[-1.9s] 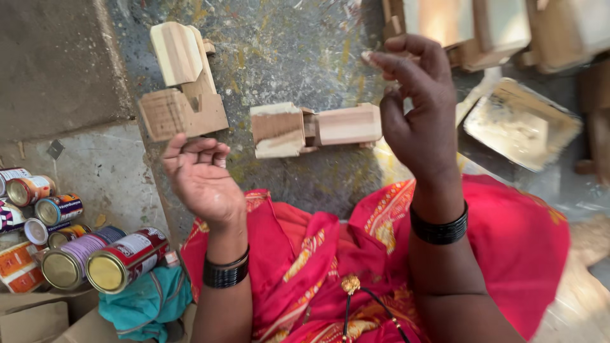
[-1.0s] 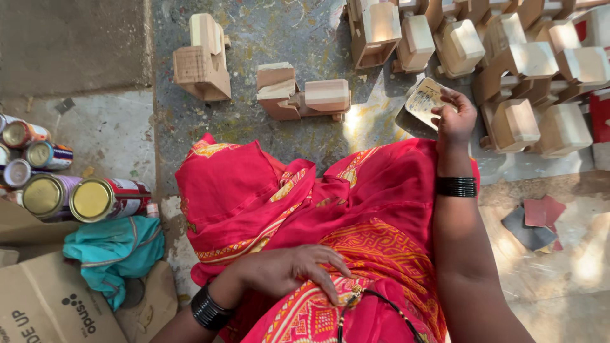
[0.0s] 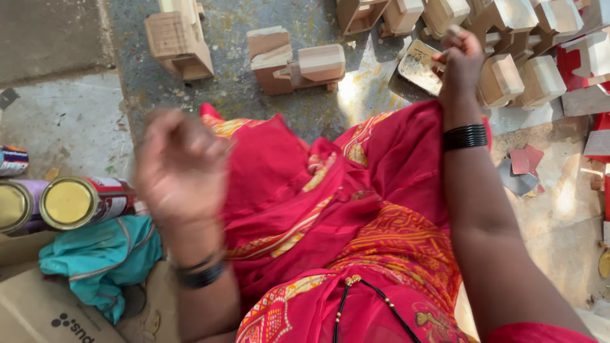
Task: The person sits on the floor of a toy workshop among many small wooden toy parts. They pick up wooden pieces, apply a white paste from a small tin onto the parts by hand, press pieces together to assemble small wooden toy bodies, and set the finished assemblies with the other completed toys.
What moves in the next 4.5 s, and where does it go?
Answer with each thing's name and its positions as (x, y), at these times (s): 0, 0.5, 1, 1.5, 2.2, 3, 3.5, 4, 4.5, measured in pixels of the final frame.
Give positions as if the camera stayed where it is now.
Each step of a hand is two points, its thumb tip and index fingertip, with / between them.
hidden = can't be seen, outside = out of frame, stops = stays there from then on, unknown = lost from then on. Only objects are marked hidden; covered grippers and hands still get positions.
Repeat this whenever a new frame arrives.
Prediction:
unpainted wooden toy truck body: (295, 65) (290, 66) (291, 51) outside outside outside outside outside outside
left hand: (171, 141)/(186, 134) (321, 43)/(323, 56) (317, 27)/(319, 39) outside (311, 8)/outside (266, 10)/outside outside outside outside
right hand: (448, 53)/(450, 28) (459, 35)/(462, 13) (448, 60)/(439, 52) (444, 28)/(449, 9) outside outside outside outside outside

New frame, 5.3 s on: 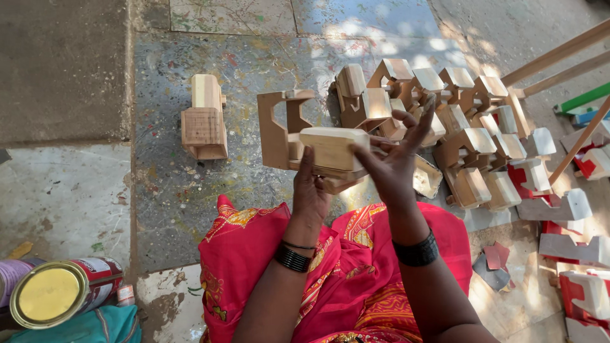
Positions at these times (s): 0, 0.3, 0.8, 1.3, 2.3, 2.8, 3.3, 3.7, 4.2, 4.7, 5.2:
unpainted wooden toy truck body: (313, 141) (315, 140) (311, 139) (316, 134) (336, 157) (339, 150) (334, 158) (334, 167) stops
left hand: (305, 153)/(320, 145) (300, 148)/(323, 135) (298, 149)/(321, 136) (318, 158)/(320, 141) (355, 172)/(349, 139) (361, 165)/(351, 135) (358, 167)/(349, 137) (368, 173)/(351, 148) (363, 176)/(348, 149) stops
right hand: (363, 147)/(429, 106) (386, 187)/(384, 153) (382, 180)/(360, 159) (349, 165)/(411, 104) (439, 178)/(429, 163) (426, 182)/(416, 165) (436, 170)/(432, 158) (380, 168)/(379, 153) (363, 193)/(365, 169) (380, 186)/(378, 163) (387, 189)/(370, 170)

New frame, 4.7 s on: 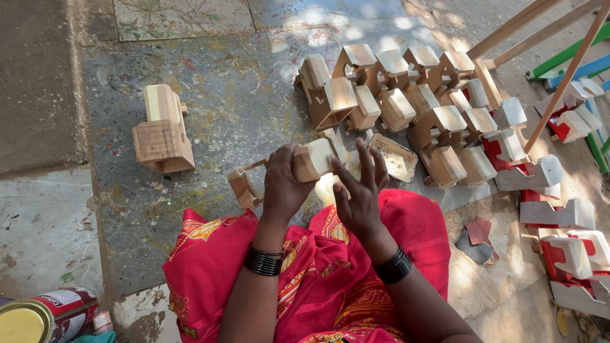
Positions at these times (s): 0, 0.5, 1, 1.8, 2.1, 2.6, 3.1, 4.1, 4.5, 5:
left hand: (319, 176)/(301, 147) (319, 176)/(301, 147) (329, 168)/(307, 145) (320, 175)/(313, 146) (323, 178)/(318, 151) (326, 172)/(311, 142) (324, 181)/(308, 150) (319, 169)/(310, 142) stops
right hand: (334, 182)/(331, 158) (339, 185)/(324, 166) (345, 189)/(324, 168) (336, 179)/(328, 154) (343, 180)/(335, 155) (369, 187)/(340, 163) (439, 157)/(418, 130) (410, 167)/(387, 160) (408, 162)/(396, 152) (381, 169)/(367, 150)

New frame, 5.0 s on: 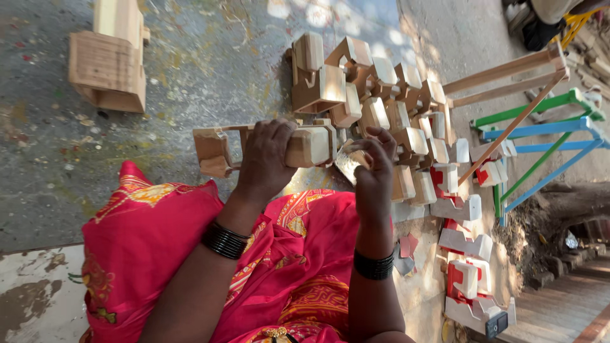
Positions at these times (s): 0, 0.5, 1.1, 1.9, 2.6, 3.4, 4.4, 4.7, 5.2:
unpainted wooden toy truck body: (265, 149) (253, 148) (255, 147) (256, 149) (249, 149) (273, 131) (275, 123) stops
left hand: (298, 158)/(295, 125) (287, 158)/(286, 124) (289, 160)/(286, 124) (292, 164)/(286, 125) (285, 163)/(284, 126) (302, 146)/(298, 113) (292, 146)/(305, 120) stops
right hand: (359, 172)/(354, 150) (346, 160)/(326, 148) (345, 145)/(325, 134) (347, 162)/(329, 140) (335, 152)/(322, 138) (366, 173)/(355, 156) (338, 165)/(335, 139) (332, 163)/(327, 137) (331, 167)/(323, 142)

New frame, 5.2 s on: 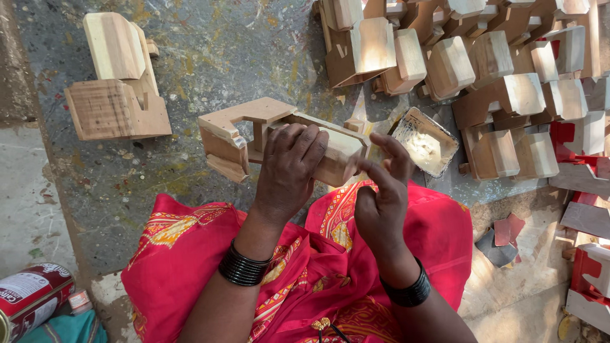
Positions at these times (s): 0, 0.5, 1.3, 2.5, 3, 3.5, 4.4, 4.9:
unpainted wooden toy truck body: (283, 143) (286, 146) (285, 141) (289, 147) (291, 150) (287, 154) stops
left hand: (315, 161)/(323, 130) (312, 164)/(323, 132) (319, 165)/(327, 132) (316, 166)/(324, 130) (318, 165)/(322, 128) (325, 162)/(318, 128) (322, 162)/(317, 127) (322, 160)/(312, 123)
right hand: (369, 189)/(352, 162) (368, 184)/(345, 173) (384, 180)/(368, 156) (394, 176)/(372, 144) (378, 182)/(350, 145) (381, 178)/(349, 156) (393, 166)/(360, 136) (396, 168)/(363, 137)

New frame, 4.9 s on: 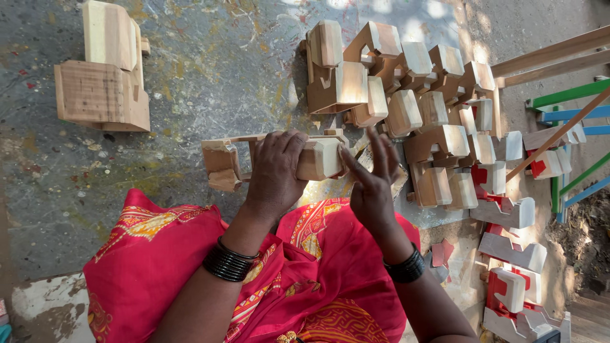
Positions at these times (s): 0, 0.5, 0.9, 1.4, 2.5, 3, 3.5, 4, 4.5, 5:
unpainted wooden toy truck body: (275, 159) (271, 162) (268, 163) (269, 162) (275, 162) (269, 164) (264, 165) (263, 165) (267, 164) (267, 161)
left hand: (307, 168)/(305, 135) (305, 170)/(303, 136) (300, 170)/(301, 138) (305, 170)/(303, 138) (302, 172)/(294, 134) (296, 173)/(285, 135) (294, 172)/(279, 133) (295, 170)/(275, 132) stops
right hand: (366, 182)/(344, 153) (366, 180)/(342, 161) (380, 180)/(369, 168) (393, 184)/(378, 164) (334, 189)/(331, 158) (337, 175)/(321, 152) (335, 176)/(324, 157) (322, 182)/(326, 159) (315, 189)/(316, 158) (300, 193)/(309, 150)

